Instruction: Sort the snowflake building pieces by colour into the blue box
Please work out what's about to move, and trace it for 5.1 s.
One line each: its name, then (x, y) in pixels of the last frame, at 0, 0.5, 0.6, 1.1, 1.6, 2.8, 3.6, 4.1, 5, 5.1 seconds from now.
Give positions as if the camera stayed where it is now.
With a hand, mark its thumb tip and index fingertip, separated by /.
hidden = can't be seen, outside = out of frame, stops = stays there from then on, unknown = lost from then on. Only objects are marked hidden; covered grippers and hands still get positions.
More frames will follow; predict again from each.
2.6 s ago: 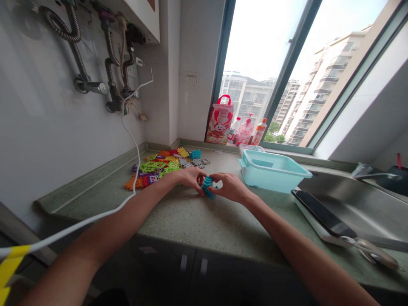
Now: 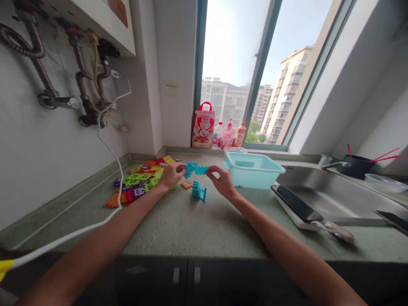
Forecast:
blue snowflake piece block: (199, 192) (199, 192) (199, 191) (198, 190) (199, 191) (197, 188) (198, 188) (241, 151) hidden hidden
blue snowflake piece cluster: (193, 169) (183, 178) hidden hidden hidden hidden hidden (187, 175) stops
left hand: (187, 171)/(187, 168) (192, 184)/(192, 174) (194, 195)/(196, 180) (192, 201)/(192, 192) (193, 201)/(193, 192) (197, 199)/(194, 186) (195, 197)/(195, 186) (194, 188)/(195, 167) (186, 179)/(184, 175) (184, 179)/(184, 178)
right hand: (206, 173)/(205, 172) (202, 185)/(202, 186) (201, 185)/(201, 186) (201, 195)/(199, 186) (201, 196)/(198, 186) (202, 197)/(199, 182) (201, 196)/(199, 186) (240, 156)/(246, 150) (241, 158)/(246, 160) (242, 155)/(245, 154)

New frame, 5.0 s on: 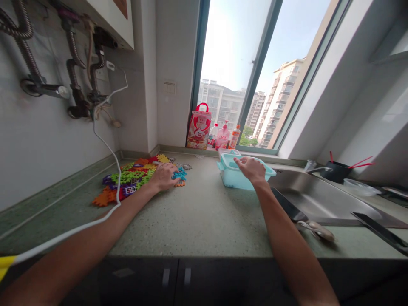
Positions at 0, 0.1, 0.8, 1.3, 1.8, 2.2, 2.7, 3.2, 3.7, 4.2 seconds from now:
blue snowflake piece cluster: (180, 174) (180, 174) (198, 191) (198, 191) (196, 192) (196, 191) (195, 191) (203, 183) (240, 156) (197, 176)
left hand: (180, 178)/(178, 174) (178, 178)/(178, 177) (192, 194)/(192, 191) (193, 194)/(191, 192) (193, 189)/(193, 188) (194, 189)/(194, 189) (192, 187)/(191, 187) (192, 178)/(190, 175) (191, 177)/(191, 178) (195, 184)/(193, 172)
right hand: (235, 159)/(240, 162) (237, 156)/(240, 156) (202, 182)/(198, 181) (200, 185)/(197, 183) (198, 188)/(196, 186) (201, 190)/(195, 187) (204, 190)/(199, 189) (207, 177)/(204, 178) (249, 153)/(250, 155) (201, 170)/(202, 171)

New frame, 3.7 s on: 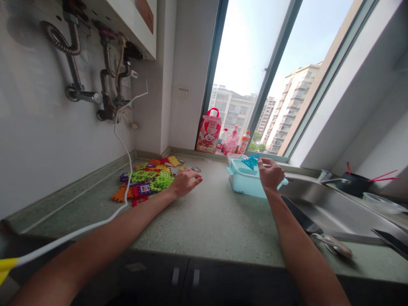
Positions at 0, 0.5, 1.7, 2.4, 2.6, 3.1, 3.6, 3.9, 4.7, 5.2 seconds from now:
blue snowflake piece cluster: (251, 162) (208, 179) (207, 177) (206, 174) (206, 174) (207, 179) (207, 180) (205, 176) (205, 197) (206, 197)
left hand: (202, 180)/(201, 180) (206, 187)/(204, 175) (203, 181)/(204, 175) (204, 176)/(203, 175) (203, 174)/(203, 173) (202, 179)/(203, 179) (202, 179)/(202, 180) (202, 176)/(200, 176) (203, 207)/(206, 198) (199, 213)/(205, 212)
right hand: (261, 160)/(261, 161) (213, 173)/(213, 174) (215, 174)/(213, 173) (213, 175)/(212, 175) (213, 175)/(213, 175) (213, 179)/(210, 179) (212, 179)/(209, 180) (212, 176)/(208, 177) (208, 195)/(206, 183) (209, 192)/(206, 188)

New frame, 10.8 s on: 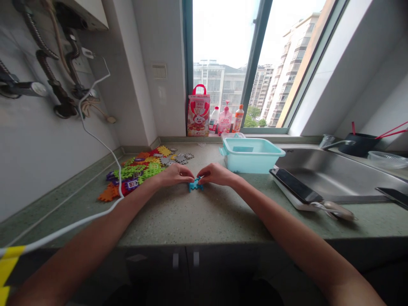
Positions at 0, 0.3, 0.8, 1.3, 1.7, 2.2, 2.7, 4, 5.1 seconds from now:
left hand: (194, 182)/(193, 180) (189, 189)/(190, 183) (192, 191)/(194, 182) (192, 190)/(194, 183) (191, 191)/(195, 181) (197, 188)/(199, 182) stops
right hand: (199, 184)/(197, 179) (199, 183)/(198, 179) (200, 183)/(199, 179) (203, 185)/(200, 179) (202, 184)/(199, 179) (199, 189)/(196, 183) (206, 179)/(208, 177) (205, 183)/(214, 183) (207, 184)/(207, 182)

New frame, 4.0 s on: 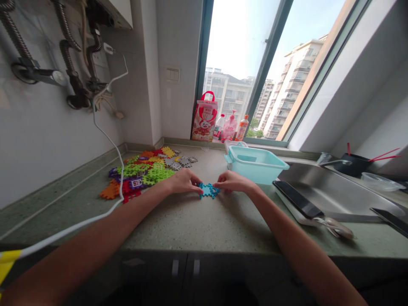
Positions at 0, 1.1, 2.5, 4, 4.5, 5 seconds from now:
blue snowflake piece cluster: (208, 191) (205, 191) (201, 188) (202, 188) (202, 189) (203, 192)
left hand: (203, 193)/(204, 188) (202, 193)/(202, 188) (200, 191)/(201, 185) (195, 191)/(200, 185) (197, 187)/(199, 186) (196, 177)/(200, 170)
right hand: (210, 188)/(218, 189) (213, 190)/(212, 187) (204, 189)/(201, 184) (205, 188)/(201, 184) (204, 189)/(200, 185) (203, 184)/(201, 173)

